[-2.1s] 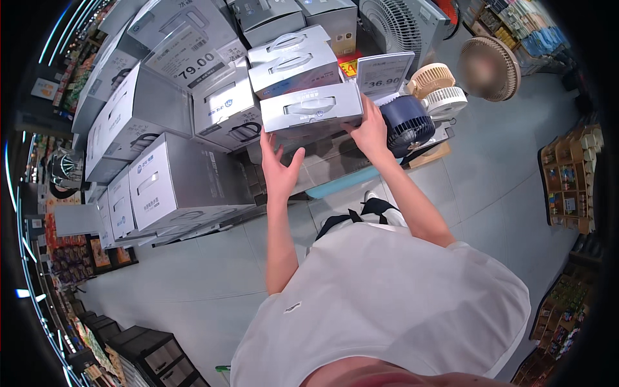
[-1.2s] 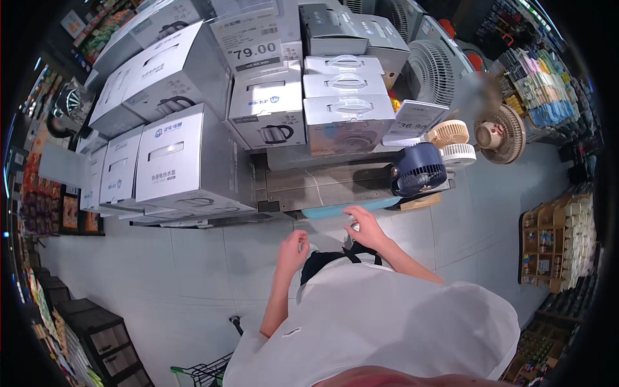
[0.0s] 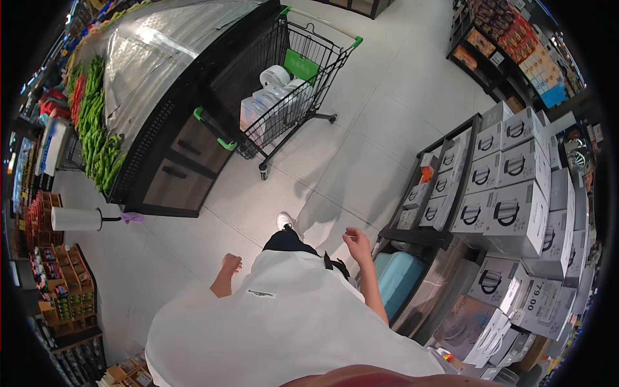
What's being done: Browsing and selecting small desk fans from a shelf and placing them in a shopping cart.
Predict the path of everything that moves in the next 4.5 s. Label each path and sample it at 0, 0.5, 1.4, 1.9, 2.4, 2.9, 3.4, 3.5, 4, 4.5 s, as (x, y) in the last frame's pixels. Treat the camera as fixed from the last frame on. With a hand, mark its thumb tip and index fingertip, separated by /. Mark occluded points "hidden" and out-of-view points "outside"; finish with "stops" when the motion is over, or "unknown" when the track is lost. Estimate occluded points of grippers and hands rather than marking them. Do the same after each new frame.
desk fan box with carry handle: (257, 118) (257, 118) (261, 125) (252, 134) (238, 92) (207, 210) (310, 341) (316, 347) (439, 332) (501, 353)
left hand: (240, 258)/(239, 260) (241, 218)/(243, 221) (269, 224)/(271, 227) (290, 210)/(292, 214) (350, 218)/(352, 216) (321, 242)/(322, 239) (326, 324)/(345, 352) (331, 320)/(350, 354) (459, 294)/(461, 293) (507, 331)/(516, 330)
right hand: (345, 236)/(348, 230) (291, 170)/(292, 165) (267, 129)/(268, 120) (250, 143)/(252, 143) (222, 88)/(223, 91) (174, 216)/(181, 224) (279, 344)/(267, 335) (292, 356)/(280, 351) (375, 364)/outside (467, 377)/(463, 375)

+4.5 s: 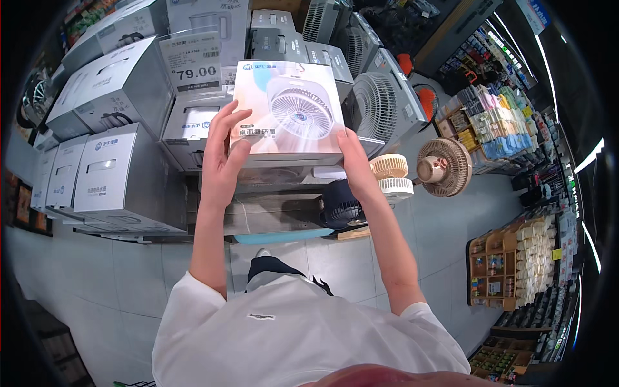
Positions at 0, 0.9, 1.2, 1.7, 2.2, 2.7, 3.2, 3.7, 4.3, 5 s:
desk fan box with carry handle: (287, 111) (273, 104) stops
desk fan box with carry handle: outside outside outside outside outside outside outside outside (340, 366) (346, 279)
left hand: (251, 144)/(242, 111) (253, 306)/(250, 307) (312, 360)/(311, 362) (282, 380)/(282, 379) (307, 382)/(313, 378) (314, 366)/(314, 363) (292, 380)/(292, 375) (284, 341)/(284, 339) (306, 376)/(331, 366) (325, 309)/(314, 286)
right hand: (339, 135)/(335, 128) (299, 281)/(290, 275) (309, 306)/(296, 302) (217, 360)/(214, 360) outside outside outside outside outside (368, 354)/(375, 344)

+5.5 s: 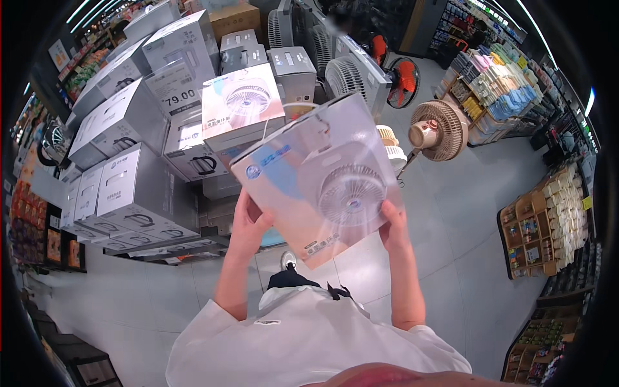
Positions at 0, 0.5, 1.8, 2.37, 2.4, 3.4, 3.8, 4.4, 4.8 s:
desk fan box with carry handle: (320, 181) (310, 44) (298, 54) stops
left hand: (271, 212)/(263, 182) (252, 151)/(238, 126) (345, 362)/(347, 361) (334, 362)/(334, 360) (335, 364)/(336, 361) outside outside outside outside
right hand: (379, 201)/(377, 180) (343, 45)/(343, 52) (334, 230)/(334, 233) (311, 276)/(312, 272) (315, 273)/(316, 269) (227, 320)/(229, 318) (249, 310)/(251, 308) (247, 338)/(251, 334) (297, 327)/(299, 325)

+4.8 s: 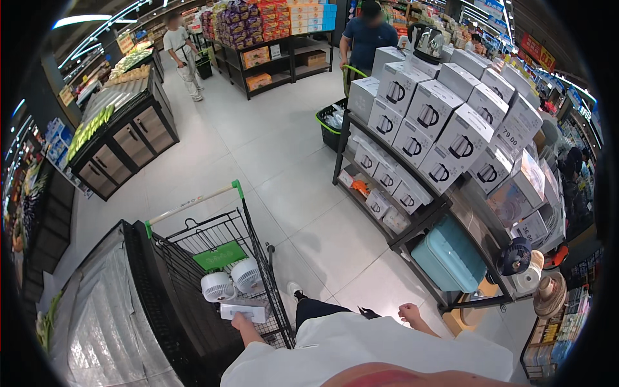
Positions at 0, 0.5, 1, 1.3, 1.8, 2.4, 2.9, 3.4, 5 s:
pink desk fan box with carry handle: (243, 312) (257, 276) (424, 290) (477, 254) (538, 221) (555, 173) (542, 153) (545, 162) hidden
left hand: (239, 311)/(238, 309) (243, 293)/(240, 309) (404, 263)/(405, 264) (371, 256)/(365, 253) (332, 285)/(331, 290) (364, 249)/(362, 253) (370, 245)/(366, 249) (375, 241)/(372, 246) (364, 364)/(365, 364)
right hand: (398, 309)/(398, 309) (389, 312)/(389, 308) (440, 306)/(438, 291) (490, 278)/(482, 272) (550, 251)/(542, 241) (561, 176)/(556, 180) (547, 148)/(542, 151) (555, 159)/(551, 159) unknown

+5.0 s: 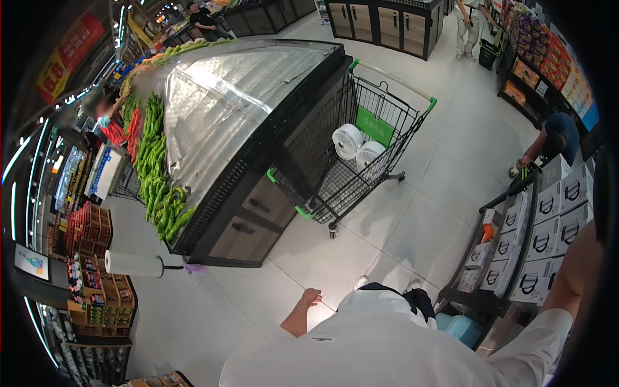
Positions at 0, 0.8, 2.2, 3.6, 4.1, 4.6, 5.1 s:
left hand: (321, 291)/(321, 293) (362, 268)/(361, 271) (377, 193)/(373, 194) (377, 188)/(376, 190) (378, 186)/(379, 187) (381, 185)/(375, 181) (378, 183)/(374, 181)

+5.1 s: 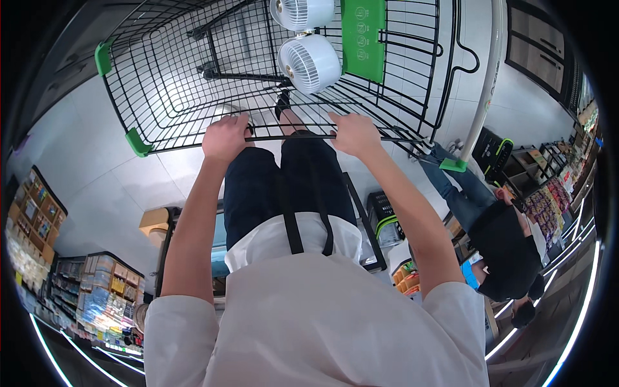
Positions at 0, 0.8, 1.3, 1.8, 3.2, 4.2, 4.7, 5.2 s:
left hand: (245, 131)/(241, 126) (242, 131)/(236, 131) (242, 129)/(239, 126) (243, 129)/(239, 127) (247, 125)/(246, 125) (263, 116)/(255, 109) (193, 183)/(197, 178) (222, 220)/(225, 218)
right hand: (337, 137)/(337, 123) (330, 129)/(336, 124) (329, 126)/(336, 120) (330, 131)/(334, 119) (301, 72)/(320, 47) (297, 108)/(297, 102) (274, 102)/(270, 75) (190, 123)/(182, 100)

